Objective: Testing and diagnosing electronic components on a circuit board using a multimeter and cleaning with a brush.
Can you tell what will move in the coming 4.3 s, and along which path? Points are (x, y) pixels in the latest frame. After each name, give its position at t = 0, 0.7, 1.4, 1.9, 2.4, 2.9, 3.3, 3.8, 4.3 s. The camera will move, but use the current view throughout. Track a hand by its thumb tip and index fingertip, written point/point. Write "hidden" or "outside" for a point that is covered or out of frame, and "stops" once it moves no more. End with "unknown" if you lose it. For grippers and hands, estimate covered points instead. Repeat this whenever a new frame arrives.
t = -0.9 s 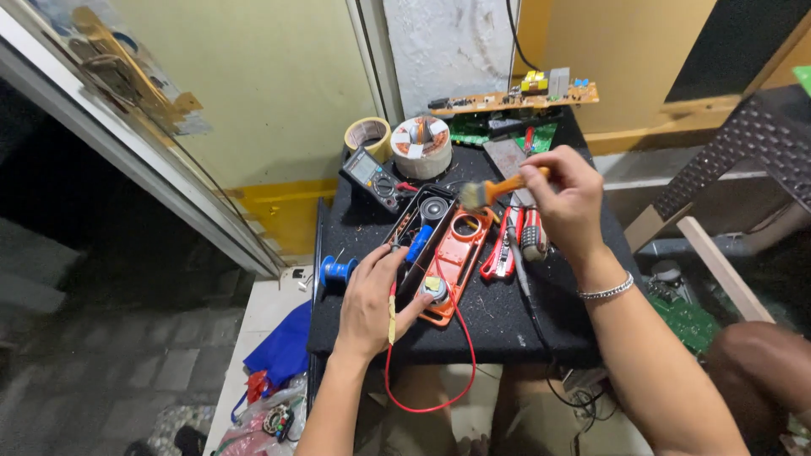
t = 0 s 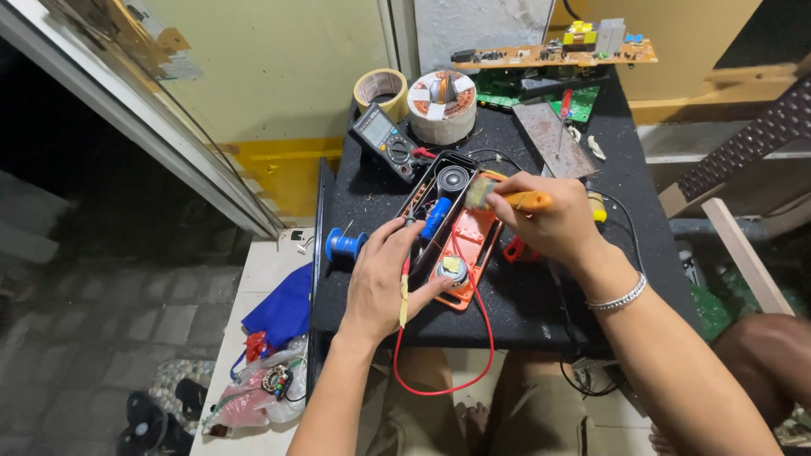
orange-handled brush: (509, 199) (518, 191) (545, 173) (539, 175) (564, 168) (551, 153) (540, 160) (542, 160) (575, 135)
red multimeter probe with lead: (404, 289) (405, 291) (408, 293) (410, 308) stops
left hand: (452, 283)/(421, 224) (452, 285)/(424, 227) (452, 285)/(426, 229) (458, 297)/(439, 241) (454, 291)/(443, 249) (450, 288)/(437, 246) stops
right hand: (496, 193)/(498, 190) (504, 185)/(507, 182) (527, 163)/(533, 168) (526, 163)/(527, 169) (538, 153)/(542, 160) (538, 152)/(534, 146) (530, 155)/(527, 148) (530, 154)/(536, 151) (587, 120)/(586, 121)

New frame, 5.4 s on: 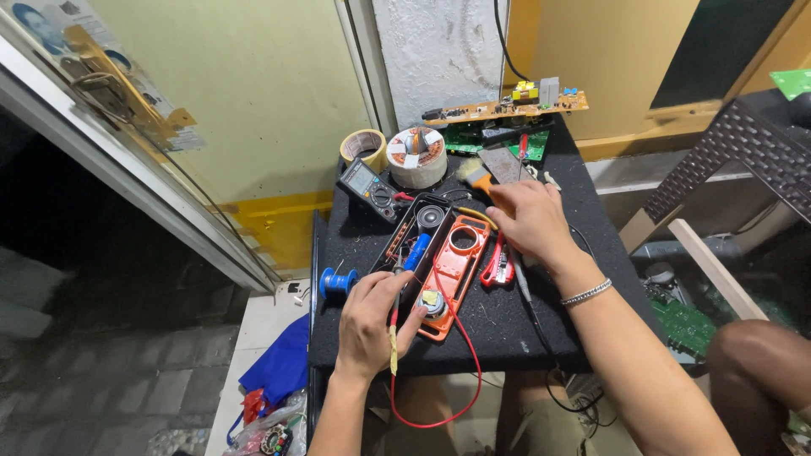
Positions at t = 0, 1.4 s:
flat grey rectangular plate: (503, 165) (563, 138)
left hand: (422, 303)/(408, 274) (472, 213)/(491, 161)
right hand: (489, 211)/(490, 193) (598, 154)/(610, 137)

